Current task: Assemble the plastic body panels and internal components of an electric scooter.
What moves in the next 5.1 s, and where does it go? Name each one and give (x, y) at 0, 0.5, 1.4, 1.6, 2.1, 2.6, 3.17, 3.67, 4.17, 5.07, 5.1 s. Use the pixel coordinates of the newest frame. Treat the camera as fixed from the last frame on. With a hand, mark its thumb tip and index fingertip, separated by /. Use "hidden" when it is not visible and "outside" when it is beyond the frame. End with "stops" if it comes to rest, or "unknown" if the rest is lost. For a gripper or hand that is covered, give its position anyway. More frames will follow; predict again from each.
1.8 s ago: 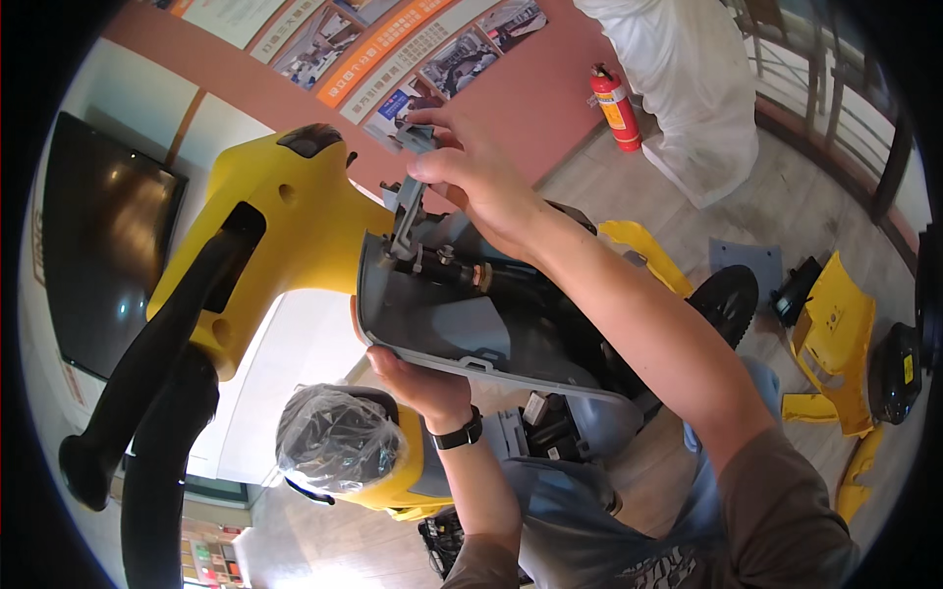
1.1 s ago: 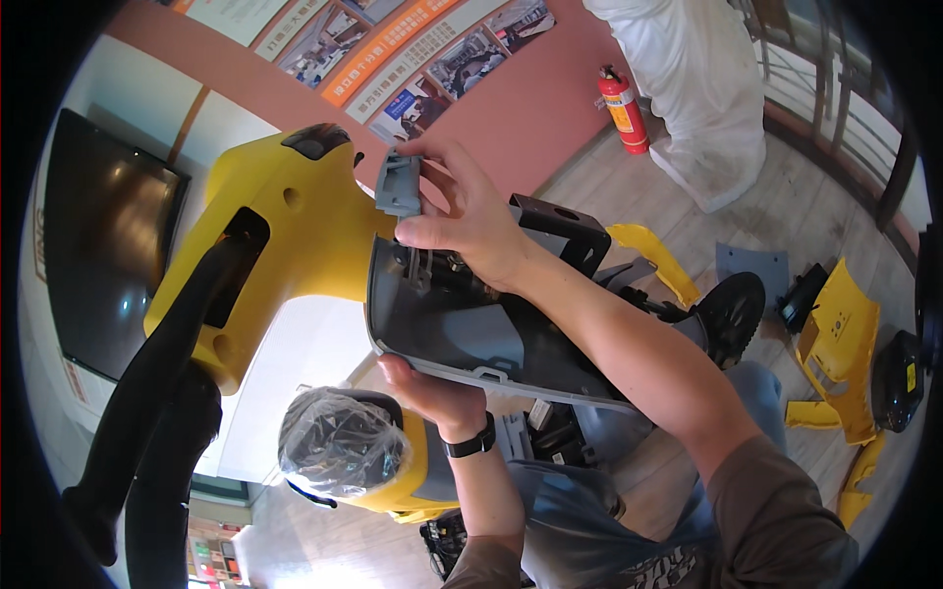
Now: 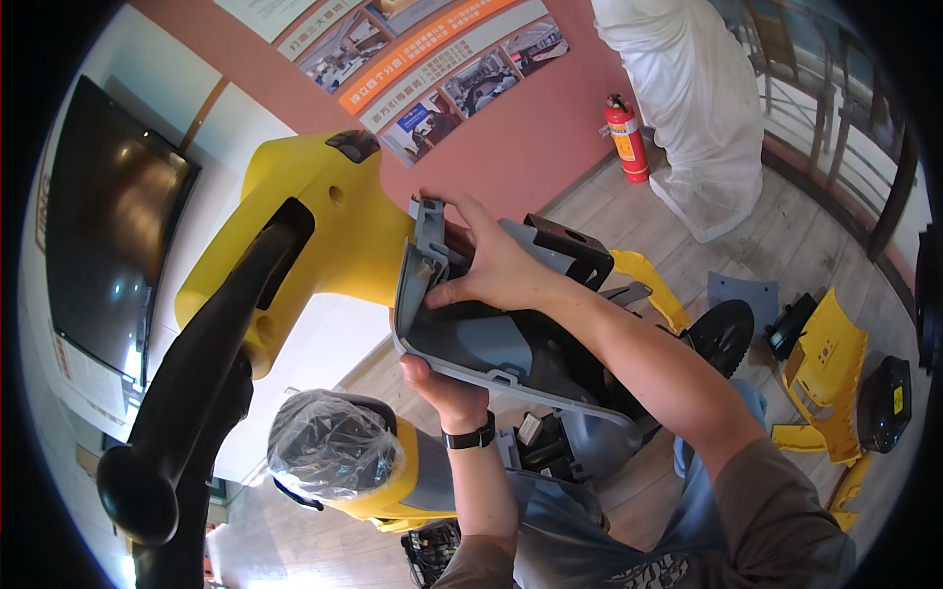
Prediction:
small gray plastic bracket: (427, 240) (424, 239) (417, 239) (417, 244) (412, 239) (410, 236) (418, 234) (418, 235) (417, 235) (403, 246) (402, 244)
left hand: (400, 359)/(403, 294) (388, 363)/(408, 302) (382, 364)/(406, 298) (379, 368)/(402, 305) (364, 383)/(409, 295) (348, 388)/(396, 302) (351, 392)/(396, 294) (352, 379)/(385, 301) (408, 367)/(360, 343) (387, 289)/(377, 266) (388, 288)/(378, 266)
right hand: (427, 308)/(423, 197) (420, 299)/(424, 187) (436, 299)/(414, 197) (424, 311)/(418, 196) (423, 305)/(423, 199) (417, 322)/(429, 198) (405, 314)/(435, 188) (426, 312)/(426, 196) (422, 300)/(436, 209) (404, 306)/(422, 208) (402, 307)/(421, 209)

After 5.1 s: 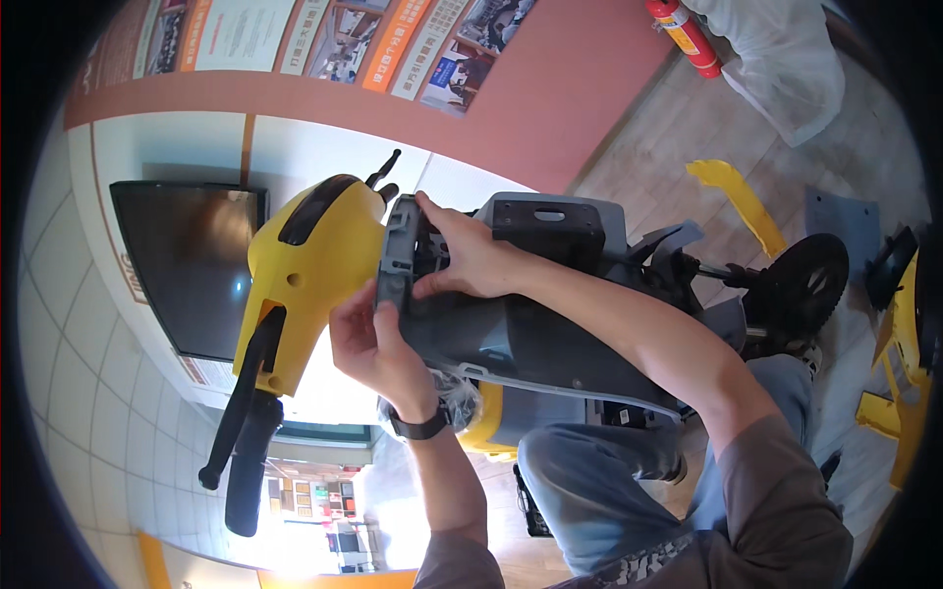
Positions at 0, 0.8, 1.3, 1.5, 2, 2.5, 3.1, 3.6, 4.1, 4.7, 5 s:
small gray plastic bracket: (398, 250) (401, 248) (400, 245) (399, 245) (400, 240) (406, 237) (404, 248) (416, 243) (422, 261) (457, 275) (453, 281)
left hand: (381, 302)/(368, 286) (363, 275)/(375, 256) (374, 255)/(379, 263) (381, 252)/(374, 264) (379, 250)/(372, 262) (384, 256)/(379, 260) (388, 292)/(408, 270) (404, 252)/(426, 226) (411, 292)/(439, 268) (403, 312)/(438, 312) (446, 228)/(483, 226)
right hand: (415, 301)/(425, 198) (414, 292)/(417, 189) (412, 295)/(412, 197) (412, 302)/(418, 206) (409, 243)/(409, 196) (427, 261)/(426, 196) (419, 316)/(414, 198) (431, 300)/(419, 184) (431, 325)/(420, 199) (453, 333)/(461, 225) (444, 336)/(467, 227)

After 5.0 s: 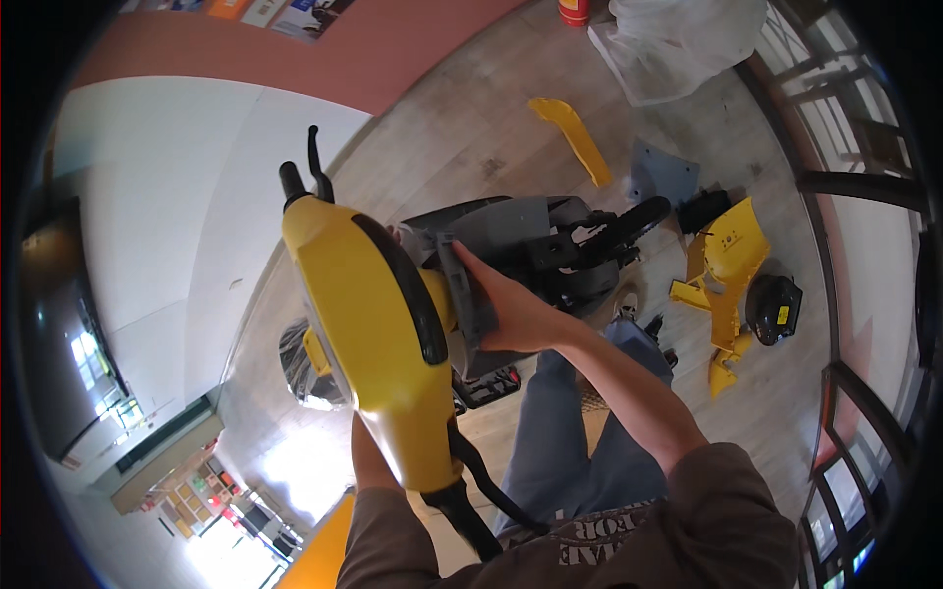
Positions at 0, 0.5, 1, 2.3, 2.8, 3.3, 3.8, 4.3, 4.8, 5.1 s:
small gray plastic bracket: (464, 294) (449, 292) (444, 297) (418, 308) (412, 313) (414, 312) (434, 305) (443, 306) stops
left hand: (385, 218)/(400, 199) (418, 250)/(435, 224) (407, 240)/(431, 228) (398, 233)/(413, 246) (401, 234)/(415, 247) (403, 226)/(411, 251) (413, 226)/(433, 247) (410, 240)/(428, 250) (423, 247)/(429, 250) (424, 238)/(425, 244)
right hand: (474, 341)/(457, 240) (465, 350)/(450, 246) (465, 356)/(440, 257) (465, 356)/(476, 305) (422, 384)/(444, 345) (424, 386)/(440, 340) (442, 387)/(452, 343) (445, 377)/(463, 315) (452, 365)/(460, 261) (456, 367)/(447, 260)

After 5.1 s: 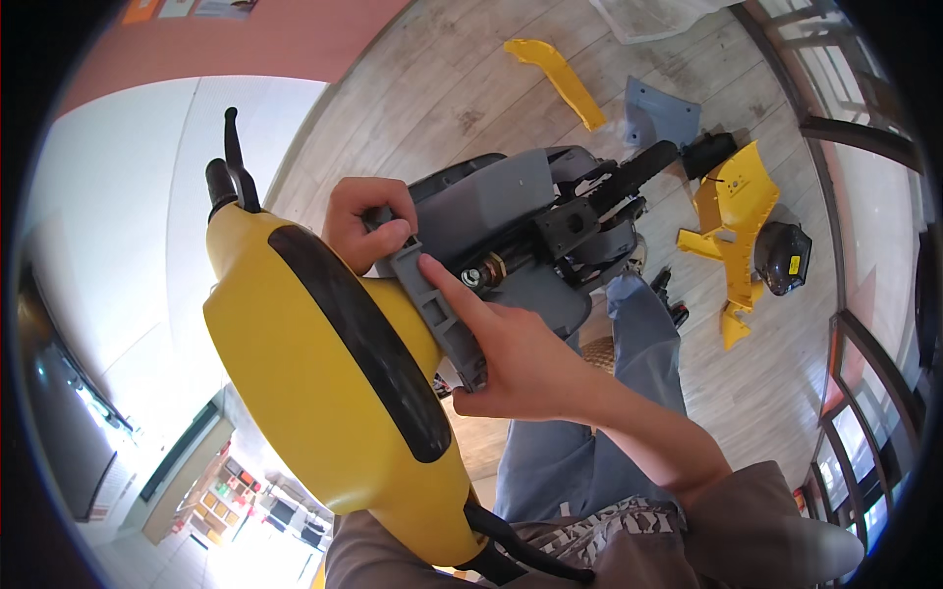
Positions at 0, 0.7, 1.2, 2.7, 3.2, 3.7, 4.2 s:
small gray plastic bracket: (439, 311) (427, 304) (427, 303) (415, 305) (415, 313) (407, 310) (379, 335)
left hand: (399, 226)/(402, 230) (373, 183)/(381, 223) (380, 247)/(398, 237) (395, 256)/(397, 238) (347, 261)/(338, 223) (429, 391)/(393, 349) (441, 357)/(404, 380)
right hand: (463, 387)/(434, 253) (460, 390)/(428, 256) (459, 388)/(433, 252) (442, 393)/(451, 359) (470, 371)/(450, 338) (457, 360)/(451, 333) (524, 323)/(516, 295)

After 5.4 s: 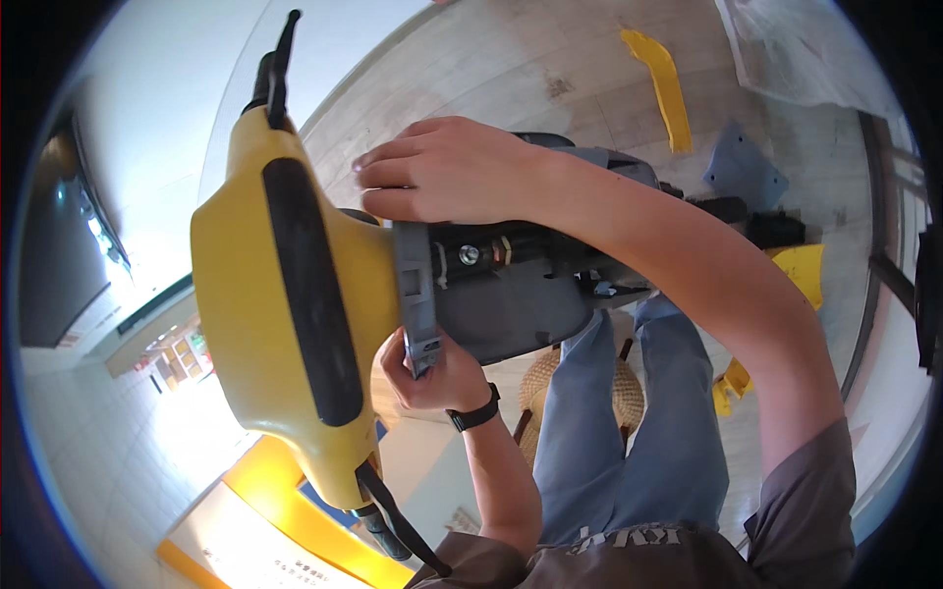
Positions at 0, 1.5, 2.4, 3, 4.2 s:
left hand: (421, 311)/(402, 333) (463, 311)/(423, 327) (452, 325)/(433, 319) (448, 327)/(437, 335) (463, 319)/(442, 337)
right hand: (403, 194)/(372, 194) (450, 182)/(404, 160) (460, 309)/(441, 314) (453, 316)/(429, 323) (408, 243)/(461, 237)

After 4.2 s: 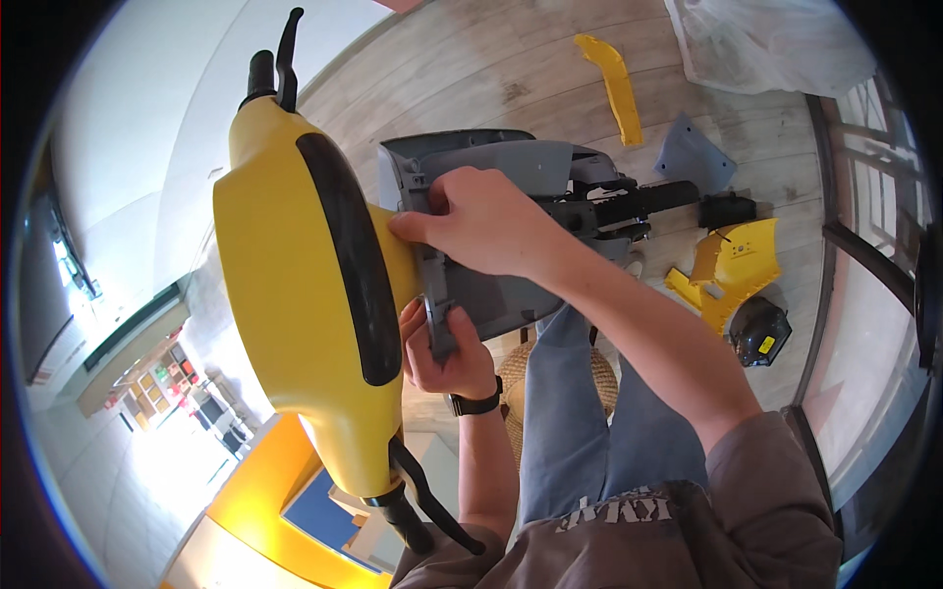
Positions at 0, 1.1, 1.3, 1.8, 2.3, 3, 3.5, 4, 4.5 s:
left hand: (456, 300)/(437, 320) (418, 295)/(384, 303) (401, 282)/(377, 294) (471, 392)/(462, 380) (623, 347)/(623, 349) (626, 314)/(611, 321) (631, 291)/(657, 281) (638, 335)/(656, 324) (591, 306)/(579, 298)
right hand: (405, 230)/(450, 224) (565, 380)/(575, 387) (566, 376)/(572, 379) (560, 346)/(566, 346) (586, 303)/(587, 315) (614, 268)/(608, 268) (610, 314)/(626, 293) (653, 285)/(629, 270) (732, 323)/(736, 322)

